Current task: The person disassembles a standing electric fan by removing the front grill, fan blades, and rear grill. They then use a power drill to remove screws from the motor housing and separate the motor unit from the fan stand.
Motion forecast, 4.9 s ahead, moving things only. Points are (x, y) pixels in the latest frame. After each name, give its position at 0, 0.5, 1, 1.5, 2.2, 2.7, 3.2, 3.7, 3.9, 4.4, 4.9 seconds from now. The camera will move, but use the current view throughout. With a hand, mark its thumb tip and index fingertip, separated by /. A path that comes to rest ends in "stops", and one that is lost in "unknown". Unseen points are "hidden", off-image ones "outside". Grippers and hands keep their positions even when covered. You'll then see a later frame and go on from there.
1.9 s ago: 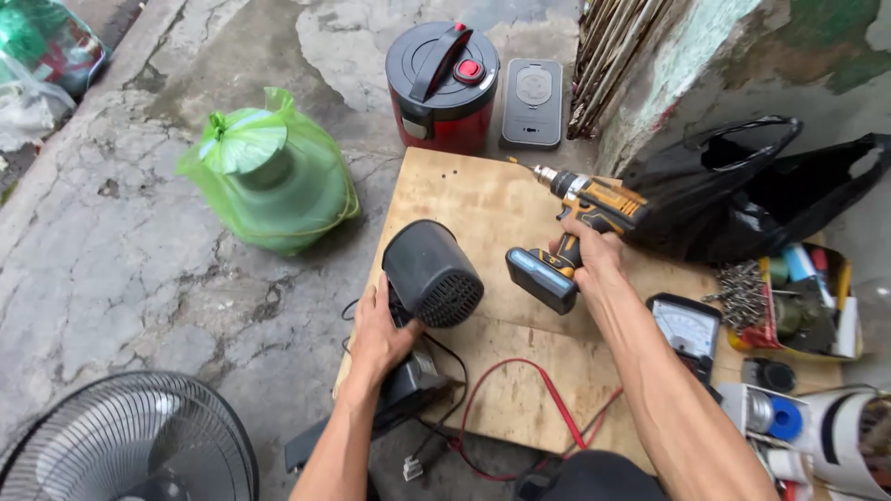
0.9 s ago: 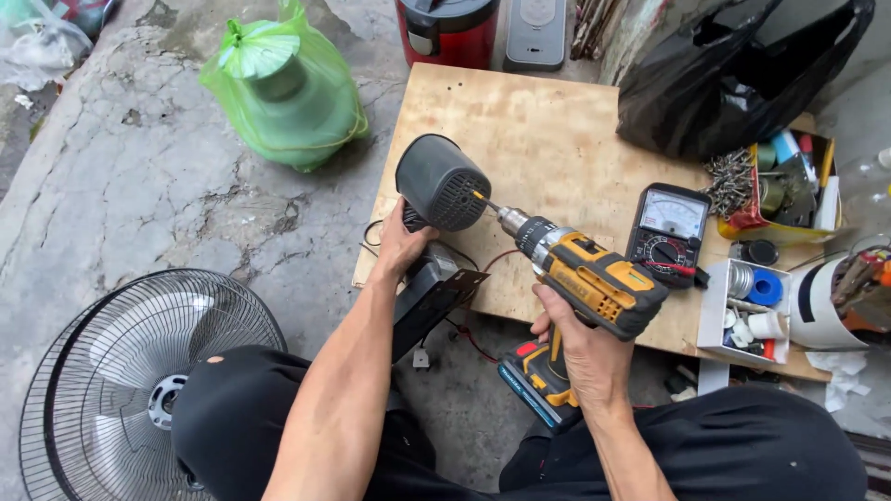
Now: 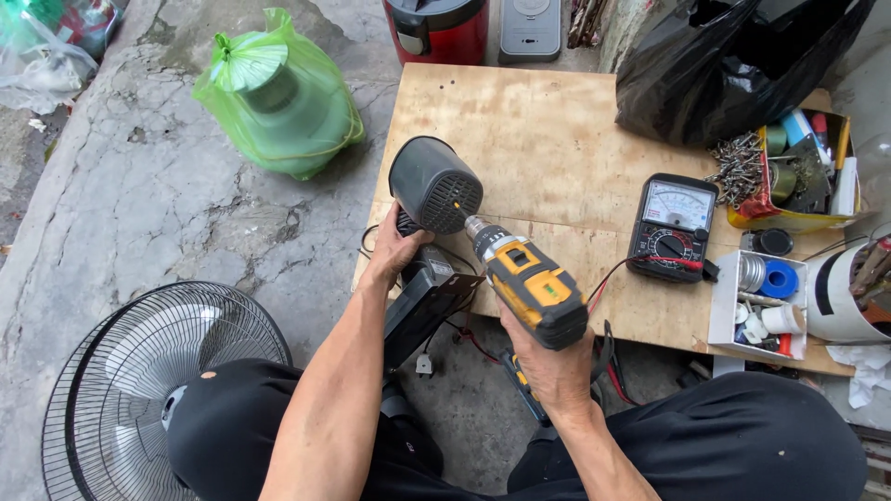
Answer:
yellow and black cordless drill: (532, 288) (546, 263) (525, 268) (550, 246) (547, 220) (582, 201) (617, 213) (634, 212) (633, 210) (627, 210) (625, 213)
black vented motor cover: (434, 185) (435, 181) (447, 186) (448, 176) (448, 165) (450, 164) (463, 167) stops
fan motor unit with black stand: (425, 292) (429, 288) (438, 306) (453, 297) (462, 289) (467, 284) (477, 285) stops
left hand: (438, 233)/(411, 193) (435, 232)/(407, 193) (463, 238)/(416, 154) (475, 209)/(424, 143) (481, 199)/(423, 140) (480, 203)/(433, 139) (488, 207)/(452, 138) stops
right hand: (507, 307)/(513, 303) (499, 278)/(513, 292) (521, 300)/(532, 219) (508, 263)/(528, 266) (511, 240)/(529, 262) (530, 227)/(542, 249) (558, 233)/(562, 245) (569, 230)/(575, 244) (567, 229)/(573, 245) (561, 226)/(569, 242) (563, 227)/(566, 240)

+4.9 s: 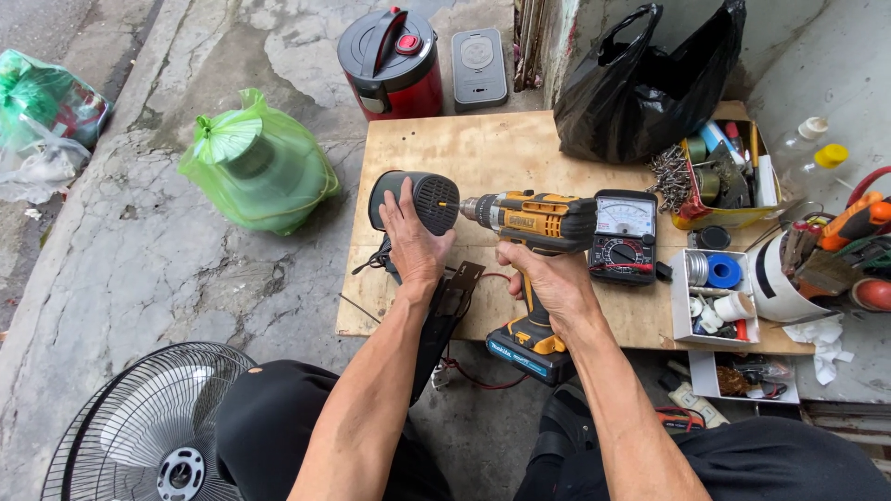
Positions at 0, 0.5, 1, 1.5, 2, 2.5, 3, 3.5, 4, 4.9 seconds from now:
yellow and black cordless drill: (537, 223) (582, 223) (531, 144) (523, 153) stops
black vented motor cover: (416, 202) (415, 202) (416, 200) (414, 201) (399, 207) (471, 207) (410, 138) (395, 154) (401, 149) (345, 108)
fan motor unit with black stand: (444, 309) (445, 306) (399, 259) (397, 263) (408, 279) (398, 288) (403, 287) (402, 285) (401, 283) (407, 290)
left hand: (449, 236)/(407, 179) (450, 234)/(406, 179) (451, 234)/(408, 179) (451, 235)/(408, 182) (447, 310)/(398, 279) (436, 319)/(397, 292) (439, 322)/(399, 299) (435, 317)/(396, 296) (436, 317)/(397, 295) (442, 319)/(401, 292)
right hand: (494, 242)/(500, 254) (538, 233)/(545, 239) (504, 153)/(512, 161) (485, 160)/(510, 158) (395, 201)/(441, 177) (487, 185)/(518, 181) (404, 128)/(433, 95) (379, 153)/(389, 115) (432, 131)/(423, 125) (350, 126)/(351, 87)

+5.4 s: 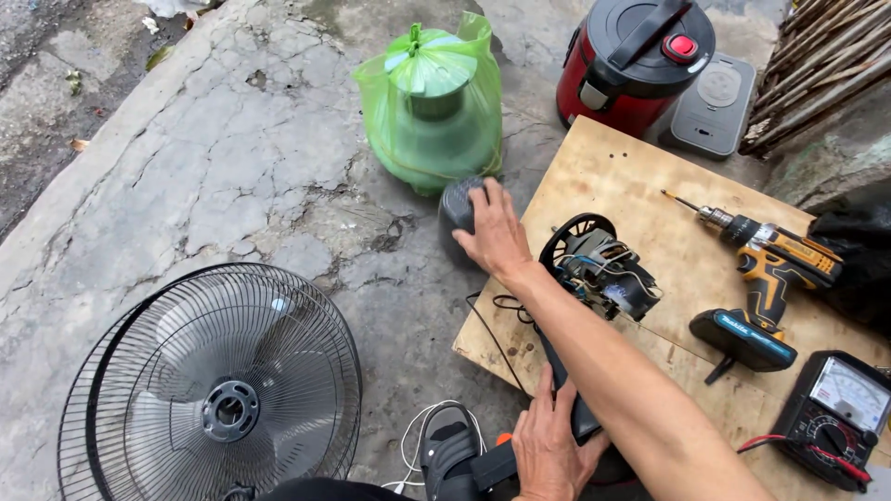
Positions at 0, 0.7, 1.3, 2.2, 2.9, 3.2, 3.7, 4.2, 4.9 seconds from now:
black vented motor cover: (466, 216) (477, 232) stops
fan motor unit with black stand: (578, 348) (584, 364) (612, 390) (625, 404) (625, 398) (616, 398) (615, 414) (607, 405) (608, 383)
left hand: (609, 430)/(573, 376) (619, 440)/(583, 369) (647, 471)/(620, 412) (600, 443)/(622, 439) (576, 426)/(574, 405) (638, 439)/(613, 438) (656, 447)/(619, 454) (637, 431)/(610, 431) (619, 403)/(597, 409)
right hand: (457, 237)/(472, 199) (622, 384)/(651, 367) (655, 406)/(693, 382) (663, 402)/(676, 378) (667, 407)/(716, 386) (649, 414)/(707, 393) (696, 375)/(663, 372) (727, 375)/(726, 375) (724, 373)/(728, 399)

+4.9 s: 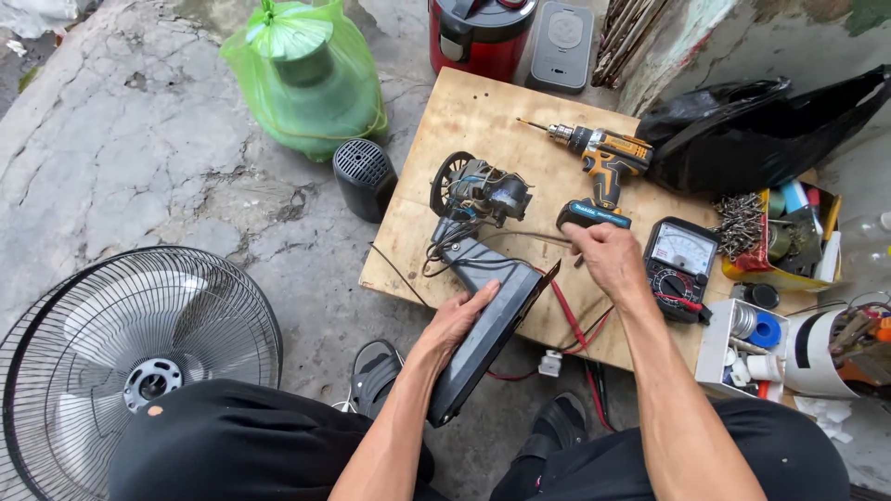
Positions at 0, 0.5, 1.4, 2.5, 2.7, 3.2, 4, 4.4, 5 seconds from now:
fan motor unit with black stand: (484, 273) (508, 246) (502, 242) (496, 253) (496, 253) (493, 263) (489, 261) (492, 261) (475, 269)
left hand: (490, 283)/(484, 301) (497, 284)/(503, 276) (454, 213)/(454, 219) (439, 228)/(439, 215) (446, 242)/(443, 228) (444, 238)/(442, 232) (453, 245)/(447, 226) (468, 226)/(468, 209) (426, 228)/(424, 226)
right hand: (557, 234)/(567, 256) (493, 413)/(476, 404) (536, 256)/(563, 269) (486, 289)/(510, 302) (484, 292)/(512, 303) (541, 259)/(550, 281) (515, 259)/(555, 252) (517, 259)/(555, 254) (522, 244)/(539, 246)

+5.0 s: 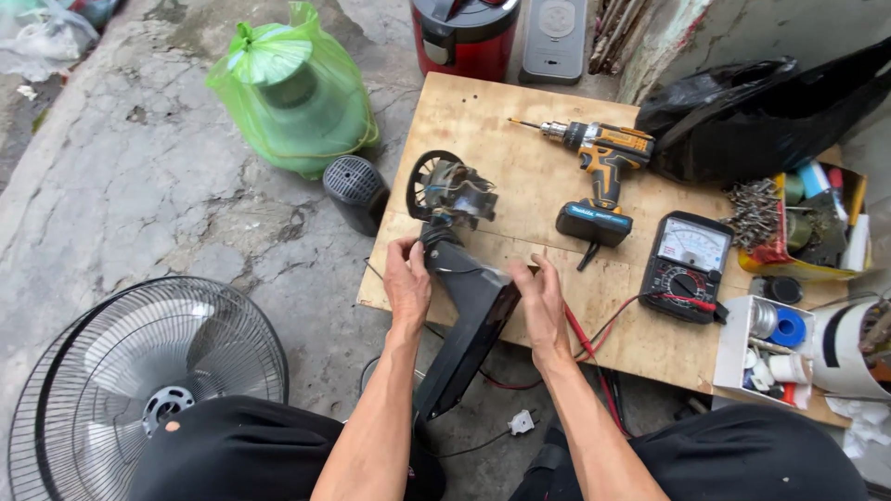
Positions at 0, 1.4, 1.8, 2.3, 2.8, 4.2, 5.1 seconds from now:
fan motor unit with black stand: (468, 283) (450, 261) (477, 275) (438, 318) (433, 325) (339, 346) (393, 313)
left hand: (416, 242)/(414, 240) (476, 293)/(468, 218) (493, 316)/(478, 240) (445, 328)/(430, 260) (440, 343)/(426, 291) (321, 326)/(310, 266) (356, 270)/(416, 244)
right hand: (508, 258)/(532, 254) (538, 217)/(519, 197) (583, 208)/(573, 205) (587, 211)/(581, 217) (511, 280)/(489, 269) (652, 161)/(628, 158) (676, 368)/(556, 353)

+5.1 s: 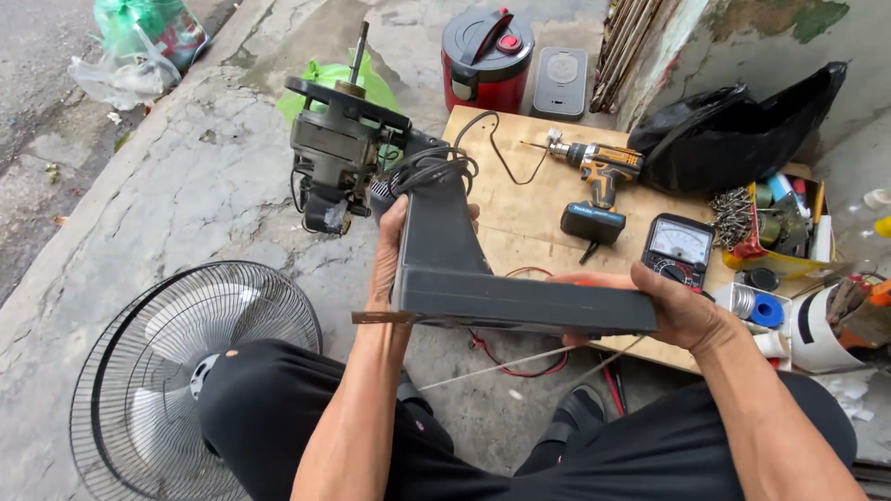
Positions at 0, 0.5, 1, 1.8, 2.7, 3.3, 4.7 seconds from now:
fan motor unit with black stand: (437, 237) (480, 267) (501, 260) (501, 260) (481, 250) (483, 252) (495, 260)
left hand: (416, 198)/(455, 193) (462, 227)/(445, 213) (470, 186)/(495, 198) (481, 211)/(486, 182) (484, 241)/(468, 204) (488, 242)/(468, 208) (493, 269)/(492, 254)
right hand: (639, 265)/(557, 284) (606, 375)/(590, 318) (695, 307)/(613, 306) (710, 361)/(708, 372) (514, 250)/(509, 240) (509, 229)/(509, 230) (518, 274)/(522, 274)

